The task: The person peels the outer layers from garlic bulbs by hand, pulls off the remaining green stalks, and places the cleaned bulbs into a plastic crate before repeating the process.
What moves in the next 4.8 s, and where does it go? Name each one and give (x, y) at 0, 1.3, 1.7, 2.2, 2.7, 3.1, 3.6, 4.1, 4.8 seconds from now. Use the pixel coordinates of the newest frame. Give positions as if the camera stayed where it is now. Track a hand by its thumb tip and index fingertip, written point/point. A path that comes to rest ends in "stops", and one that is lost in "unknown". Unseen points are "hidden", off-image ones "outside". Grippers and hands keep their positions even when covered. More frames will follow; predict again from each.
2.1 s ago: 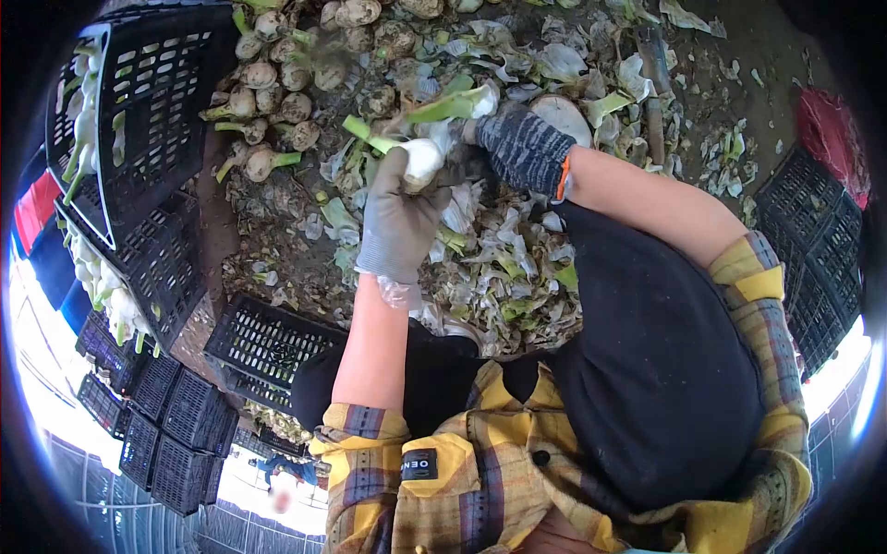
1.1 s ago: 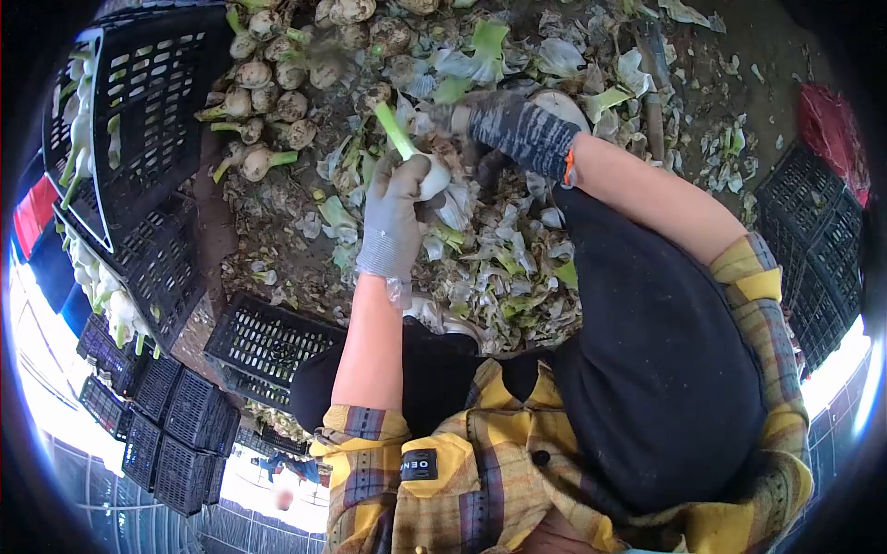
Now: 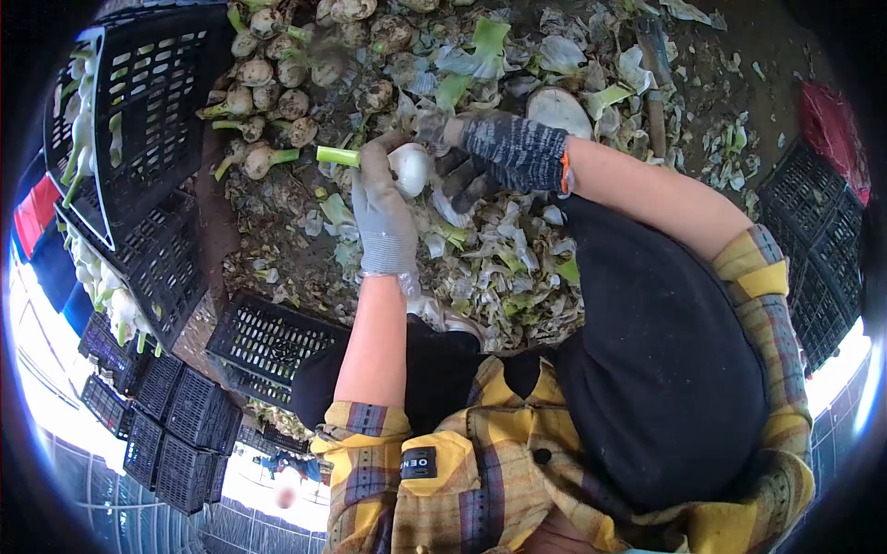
garlic bulb with green stalk: (409, 168) (406, 168) (390, 176) (226, 169) hidden hidden hidden hidden hidden
garlic bulb with green stalk: hidden hidden hidden hidden hidden (371, 138) (364, 162) (368, 166) (365, 155)
left hand: (374, 146)/(399, 137) (372, 143)/(387, 139) (347, 159)/(371, 139) (173, 170)/(222, 111) (322, 171)/(344, 150) (333, 147)/(338, 131) (338, 157)/(331, 140) (338, 158)/(336, 143) (348, 146)/(354, 135)
right hand: (441, 140)/(430, 155) (433, 139)/(427, 138) (435, 126)/(431, 123) (441, 117)/(441, 81) (404, 54)/(364, 38) (411, 85)/(383, 73) (381, 144)/(388, 151) (384, 142)/(384, 144) (408, 133)/(414, 121)

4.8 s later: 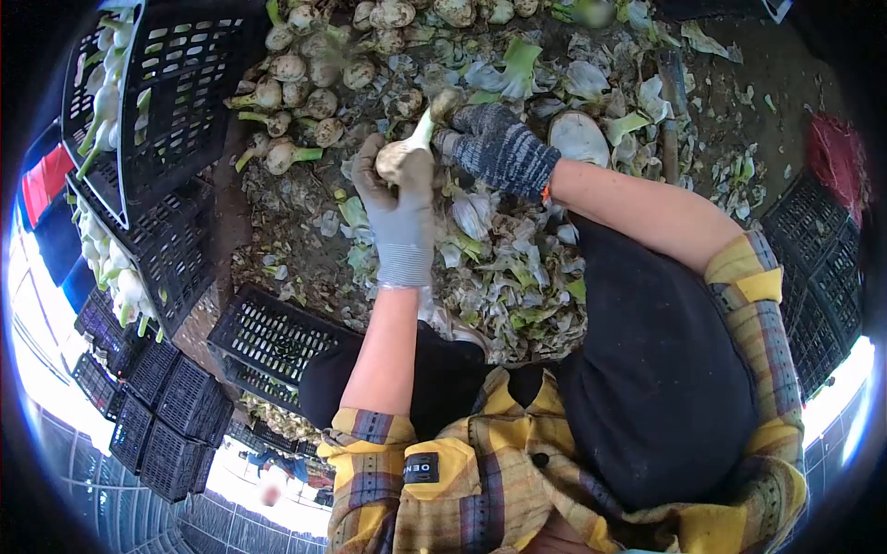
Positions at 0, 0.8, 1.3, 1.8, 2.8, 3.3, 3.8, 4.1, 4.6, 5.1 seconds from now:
garlic bulb with green stalk: (399, 161) (417, 171) (402, 168) (434, 184) (428, 176) (423, 176) (428, 178) (408, 177) (383, 195) (384, 185)
left hand: (389, 151)/(391, 140) (403, 153)/(409, 146) (371, 164)/(393, 151) (407, 156)/(413, 154) (401, 155)/(412, 141) (394, 152)/(407, 143) (399, 153)/(400, 152) (377, 162)/(385, 141) (356, 169)/(358, 154) (336, 169)/(368, 140)
right hand: (442, 144)/(446, 133) (446, 145)/(446, 145) (474, 109)/(456, 122) (455, 148)/(440, 163) (444, 159)/(436, 164) (463, 139)/(453, 139) (452, 151)/(442, 142) (471, 119)/(464, 112) (434, 181)/(433, 146) (458, 218)/(457, 204)

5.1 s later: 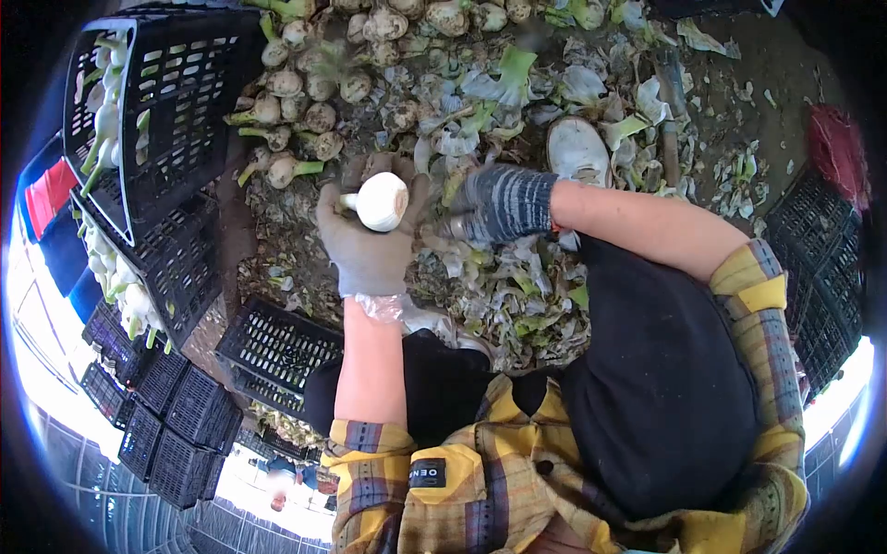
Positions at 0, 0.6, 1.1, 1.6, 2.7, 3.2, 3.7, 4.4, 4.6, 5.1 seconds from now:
garlic bulb with green stalk: (402, 116) (389, 109) (381, 140) (369, 188) (401, 200) (417, 188) (413, 184) (395, 193) (382, 189) (417, 210)
left hand: (333, 186)/(364, 156) (280, 210)/(294, 191) (351, 185)/(375, 169) (373, 172)/(360, 156) (369, 171)/(393, 160) (395, 168)/(403, 157) (380, 168)/(417, 165) (372, 172)/(389, 166) (344, 177)/(372, 161) (374, 176)/(404, 172)
right hand: (457, 231)/(455, 216) (419, 137)/(387, 109) (407, 139)/(379, 106) (423, 171)/(383, 138) (423, 179)/(432, 169) (446, 166)/(444, 166) (448, 162)/(446, 158) (442, 166)/(438, 166) (464, 124)/(456, 129) (427, 187)/(438, 201)

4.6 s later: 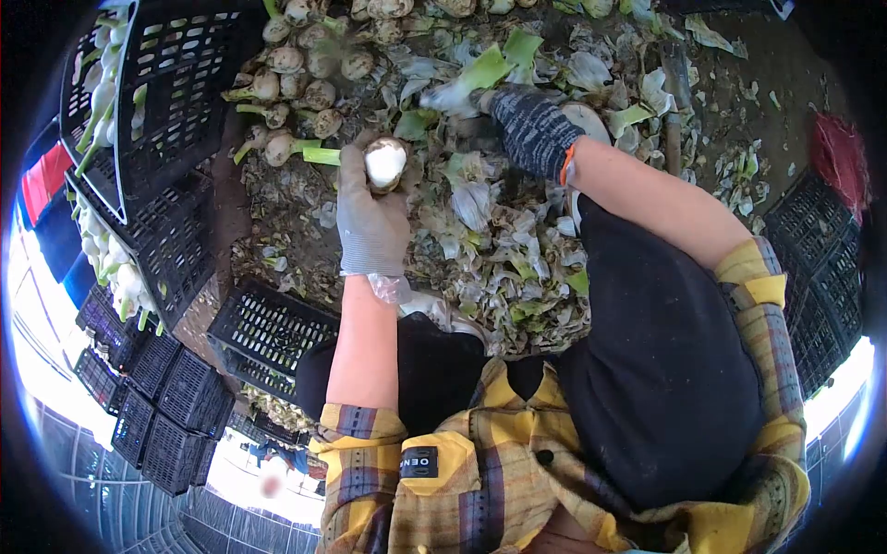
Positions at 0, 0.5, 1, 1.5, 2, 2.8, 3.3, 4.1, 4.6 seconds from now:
garlic bulb with green stalk: (384, 162) (417, 184) (415, 170) (421, 163) (414, 167) (393, 165) (403, 181) (405, 177) (411, 173)
left hand: (344, 151)/(373, 136) (375, 150)/(405, 148) (389, 140)/(391, 135) (388, 139)/(397, 131) (386, 147)/(386, 141) (358, 152)/(390, 148) (364, 161)/(407, 156) (372, 153)/(396, 138) (364, 149)/(399, 145)
right hand: (469, 102)/(460, 108) (430, 163)/(439, 178) (437, 137)/(448, 139) (443, 143)/(447, 140) (435, 159)/(444, 146) (421, 164)/(433, 146) (416, 184)/(428, 169) (426, 155)/(428, 158) (415, 166)/(427, 176)

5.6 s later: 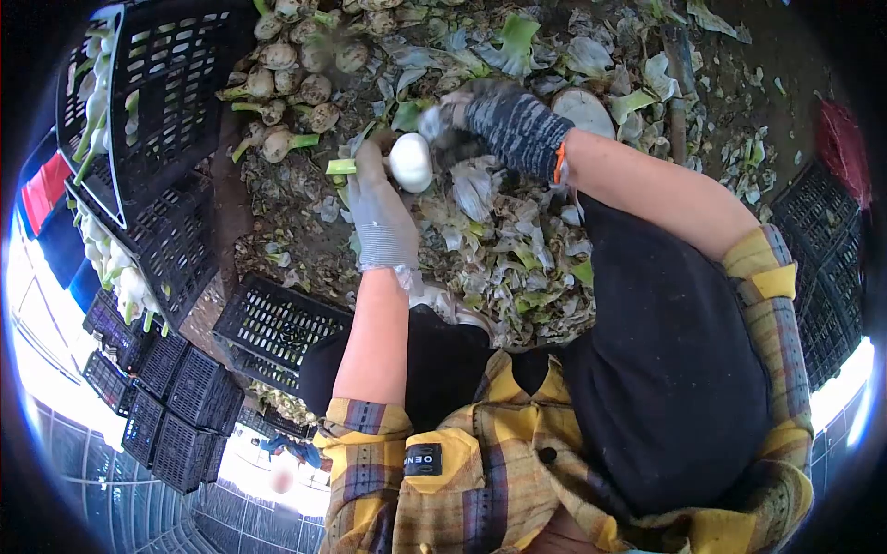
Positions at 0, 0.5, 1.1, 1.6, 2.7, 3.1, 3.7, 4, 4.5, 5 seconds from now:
garlic bulb with green stalk: (410, 162) (276, 156) hidden hidden hidden hidden hidden hidden hidden hidden
left hand: (372, 147)/(387, 138) (233, 145)/(282, 109) (360, 160)/(391, 147) (388, 142)/(420, 129) (400, 141)/(395, 115) (397, 140)/(393, 122) (401, 132)/(432, 129) (420, 137)/(417, 129) (402, 132)/(421, 123) (413, 137)/(411, 137)
right hand: (448, 109)/(436, 120) (455, 109)/(458, 95) outside (470, 2)/outside (433, 128)/(448, 143) (451, 137)/(456, 129) (456, 123)/(464, 130) (462, 132)/(466, 131) (461, 133)/(464, 127) (460, 128)/(457, 125)

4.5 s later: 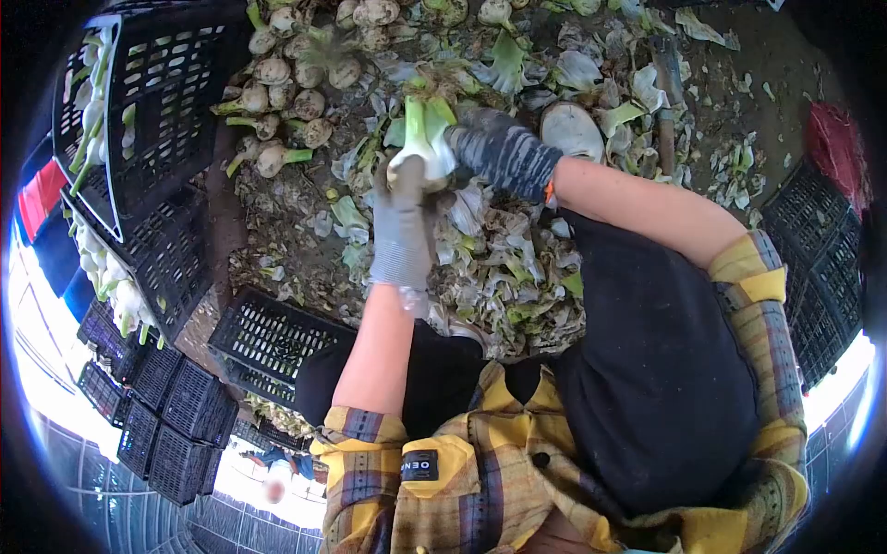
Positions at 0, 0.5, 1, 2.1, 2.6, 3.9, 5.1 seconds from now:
garlic bulb with green stalk: (421, 168) (415, 178) (376, 173) (425, 179) (409, 183) (394, 190) hidden
left hand: (395, 151)/(413, 142) (406, 156)/(404, 155) (340, 158)/(372, 152) (409, 157)/(410, 153) (366, 157)/(396, 146) (357, 170)/(386, 152) (383, 162)/(414, 148)
right hand: (452, 150)/(455, 144) (451, 146)/(448, 143) (486, 81)/(466, 97) (454, 161)/(448, 149) (425, 156)/(435, 179) (426, 163)/(418, 113) (439, 18)/outside

